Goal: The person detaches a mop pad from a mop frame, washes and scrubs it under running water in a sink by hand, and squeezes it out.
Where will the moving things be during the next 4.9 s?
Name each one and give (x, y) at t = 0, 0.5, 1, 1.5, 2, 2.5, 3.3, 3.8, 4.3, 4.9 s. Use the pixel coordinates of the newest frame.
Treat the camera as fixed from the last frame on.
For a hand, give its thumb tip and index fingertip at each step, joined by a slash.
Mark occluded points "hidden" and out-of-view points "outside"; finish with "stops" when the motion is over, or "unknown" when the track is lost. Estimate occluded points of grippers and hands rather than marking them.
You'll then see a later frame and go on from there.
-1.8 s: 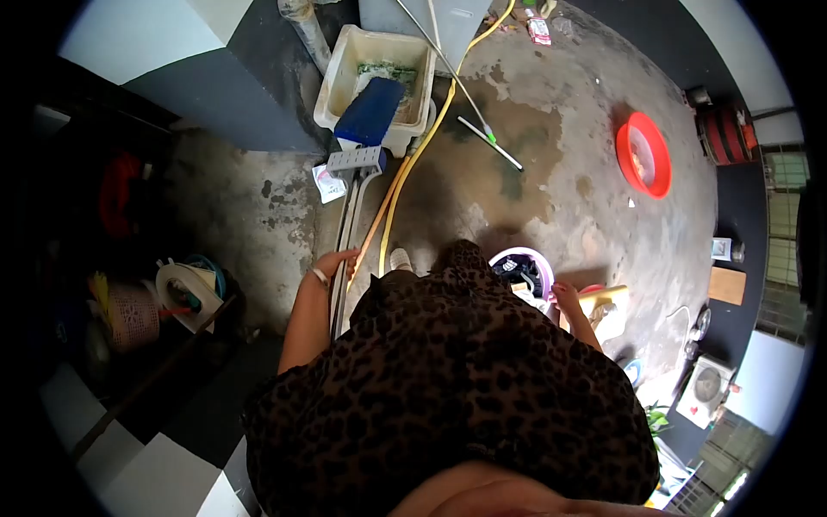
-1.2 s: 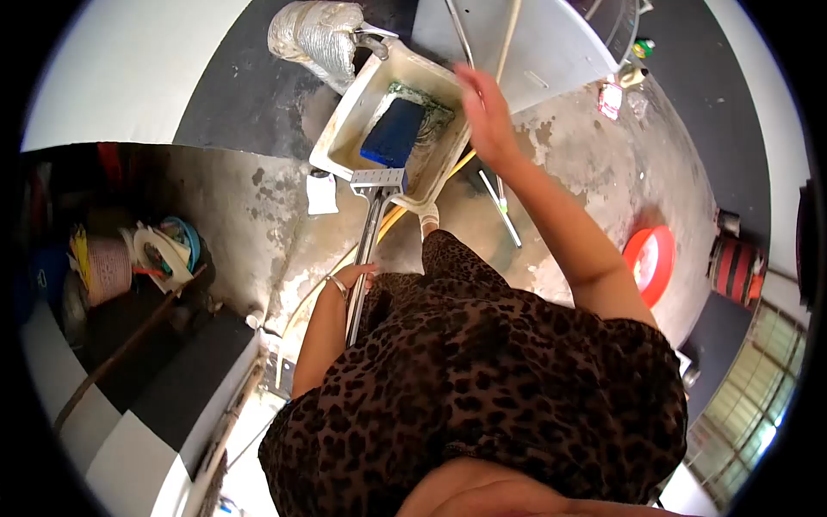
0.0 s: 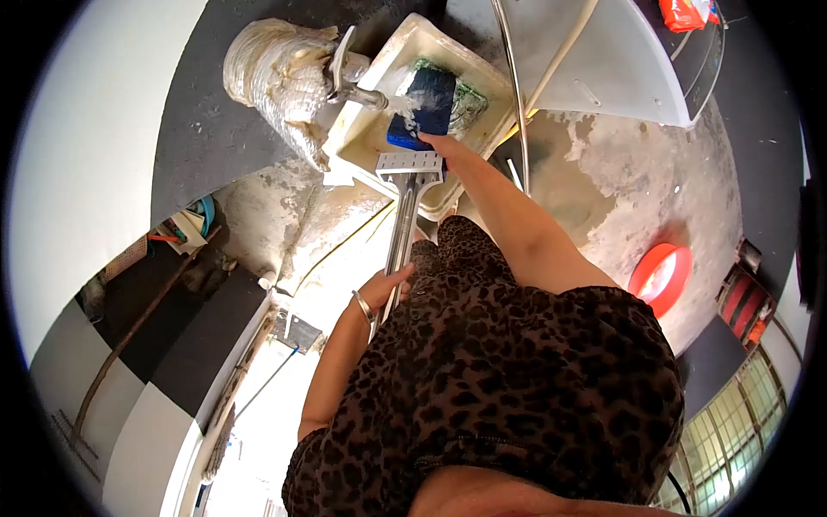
blue mop pad: (423, 106) (425, 96) (425, 94) (415, 116) (426, 107) (436, 101) (436, 110) (434, 120) (438, 102) (448, 104)
metal mop frame with slotted gray wringer: (410, 176) (411, 179) (414, 179) (391, 186) (394, 177) (405, 160) (406, 164) (409, 166) (403, 160) (412, 165)
left hand: (414, 264)/(408, 277) (411, 276)/(406, 292) (385, 213)/(408, 217) (388, 205)/(389, 211) (394, 207)/(379, 191) (397, 193)/(383, 169) (396, 199)/(375, 171) (396, 200)/(378, 172) (396, 194)/(380, 164) (410, 197)/(393, 175)
right hand: (418, 133)/(417, 141) (422, 105)/(419, 116) (435, 92)/(431, 104) (405, 144)/(423, 143) (397, 148)/(387, 137) (403, 138)/(394, 124) (403, 117)/(394, 117) (413, 115)/(410, 103) (416, 122)/(415, 105) (406, 146)/(393, 141)

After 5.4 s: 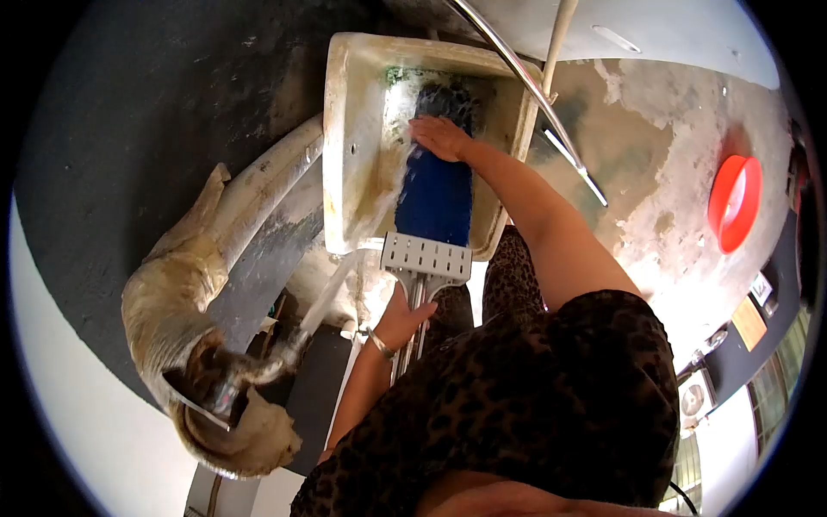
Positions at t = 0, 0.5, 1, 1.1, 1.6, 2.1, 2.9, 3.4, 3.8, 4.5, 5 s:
blue mop pad: (437, 174) (436, 170) (433, 171) (434, 170) (426, 149) (425, 149) (412, 156) (406, 156) (428, 158) (429, 142) (434, 144)
metal mop frame with slotted gray wringer: (425, 265) (424, 265) (427, 262) (429, 264) (424, 269) (423, 266) (399, 266) (413, 265) stops
left hand: (433, 305)/(408, 268) (431, 305)/(404, 269) (438, 302)/(415, 269) (440, 302)/(418, 270) (437, 300)/(421, 276) (389, 257)/(378, 245) (375, 236)/(367, 233) (361, 193)/(389, 173) (386, 188)/(420, 155) (383, 191)/(413, 164) (371, 195)/(397, 163)
right hand: (419, 137)/(410, 130) (426, 132)/(425, 117) (446, 212)/(451, 209) (448, 201)/(450, 205) (435, 154)/(426, 163) (440, 153)/(431, 166) (431, 165)/(415, 174) (394, 216)/(397, 186) (418, 147)/(418, 128) (395, 195)/(382, 167) (382, 190)/(369, 176)

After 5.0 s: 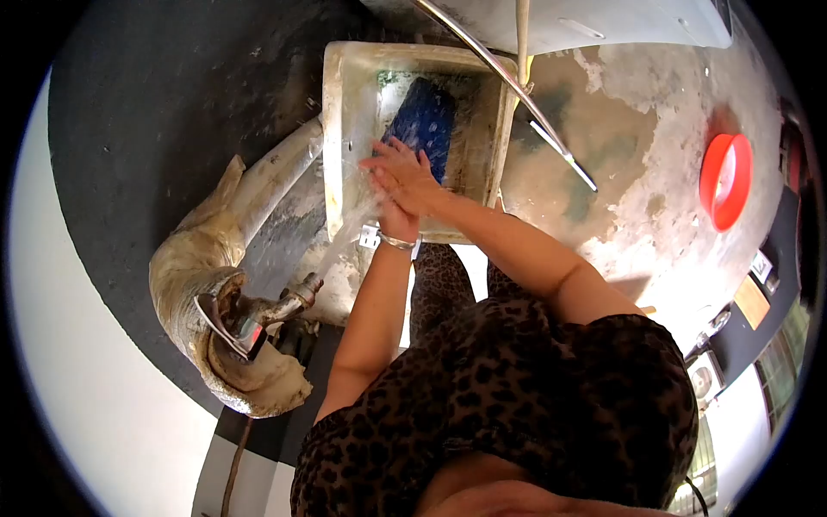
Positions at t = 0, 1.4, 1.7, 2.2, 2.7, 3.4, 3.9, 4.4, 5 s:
blue mop pad: (420, 132) (412, 142) (407, 152) (416, 144) (405, 152) (407, 150) (409, 152) (412, 139) (415, 134)
left hand: (368, 179)/(389, 151) (358, 174)/(384, 155) (353, 191)/(375, 173) (356, 184)/(378, 165) (356, 185)/(371, 174) (357, 185)/(374, 171) (362, 181)/(380, 165) (351, 171)/(375, 164) (364, 159)/(379, 137)
right hand: (377, 174)/(365, 163) (419, 150)/(427, 132) (418, 117)/(429, 104) (385, 184)/(379, 160) (400, 104)/(399, 95) (412, 126)/(417, 109) (420, 151)/(418, 131) (381, 200)/(370, 180) (366, 155)/(362, 145)

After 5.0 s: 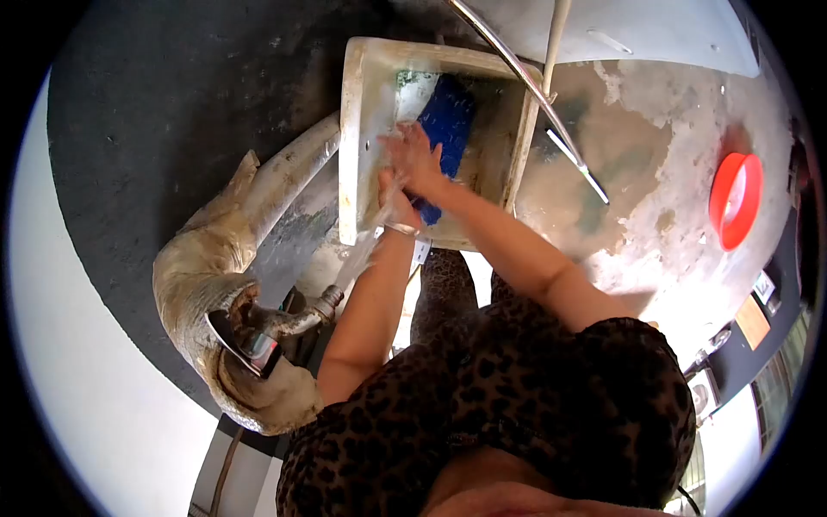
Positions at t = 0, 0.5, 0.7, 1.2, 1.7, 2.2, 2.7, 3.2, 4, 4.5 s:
blue mop pad: (438, 140) (437, 149) (439, 139) (427, 153) (447, 148) (450, 147) (442, 158) (439, 156) (436, 154) (440, 165)
left hand: (385, 162)/(401, 139) (387, 162)/(396, 147) (385, 162)/(396, 152) (380, 172)/(397, 162) (391, 179)/(407, 165) (391, 178)/(407, 164) (398, 179)/(407, 174) (394, 177)/(403, 170) (390, 176)/(401, 172) (394, 199)/(405, 190)
right hand: (386, 157)/(382, 147) (417, 146)/(419, 126) (420, 194)/(424, 165) (431, 129)/(438, 114) (431, 229)/(427, 202) (414, 201)/(404, 179) (424, 118)/(424, 106) (441, 130)/(448, 114) (444, 118)/(458, 109) (450, 101)/(468, 95)

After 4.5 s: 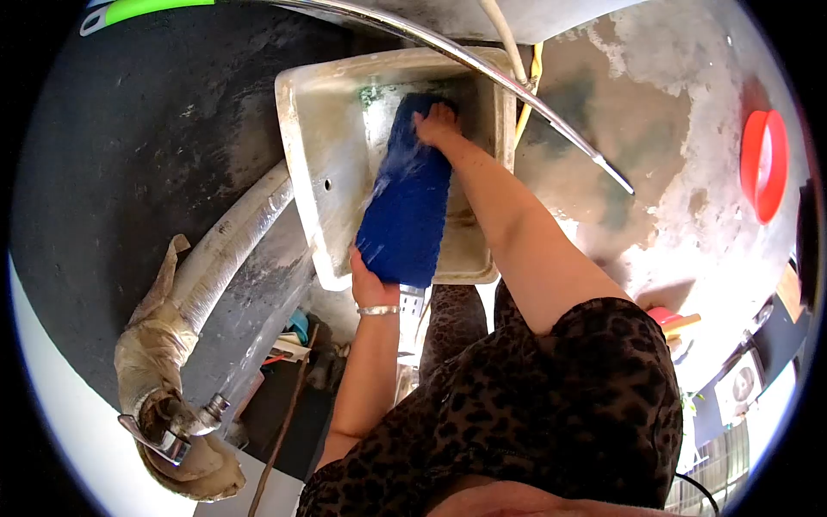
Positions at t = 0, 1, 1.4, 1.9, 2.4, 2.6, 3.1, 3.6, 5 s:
blue mop pad: (410, 194) (387, 262) (403, 272) (383, 269) (405, 199) (406, 199) (407, 200) (405, 195) (406, 180)
left hand: (352, 247)/(368, 232) (320, 337)/(335, 314) (328, 338)/(344, 316) (304, 303)/(327, 287) (352, 248)/(367, 229) (356, 249)/(365, 235) (349, 241)/(371, 214) (350, 233)/(371, 213) (338, 213)/(359, 200)
right hand: (415, 114)/(439, 100) (353, 242)/(354, 222) (412, 143)/(424, 148) (380, 185)/(388, 173) (372, 251)/(369, 219) (373, 229)/(370, 202) (379, 214)/(375, 196) (352, 233)/(358, 225) (353, 205)/(352, 190)

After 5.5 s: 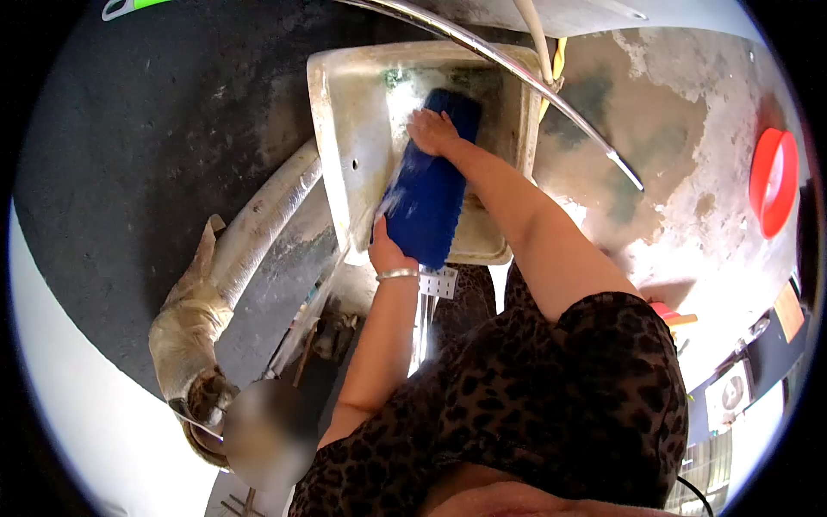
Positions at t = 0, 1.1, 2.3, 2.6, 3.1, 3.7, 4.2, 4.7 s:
blue mop pad: (429, 181) (432, 179) (435, 181) (434, 179) (432, 181) (430, 179) (413, 193) (409, 210)
left hand: (379, 213)/(389, 207) (385, 211)/(399, 201) (387, 214)/(399, 208) (387, 212)/(400, 207) (385, 214)/(398, 208) (385, 214)/(398, 206) (364, 248)/(375, 238) (346, 282)/(353, 264)
right hand: (410, 129)/(410, 117) (438, 126)/(438, 111) (441, 118)/(453, 106) (445, 125)/(458, 111) (453, 115)/(471, 107) (460, 122)/(467, 122) (447, 100)/(466, 97) (465, 99)/(469, 106)

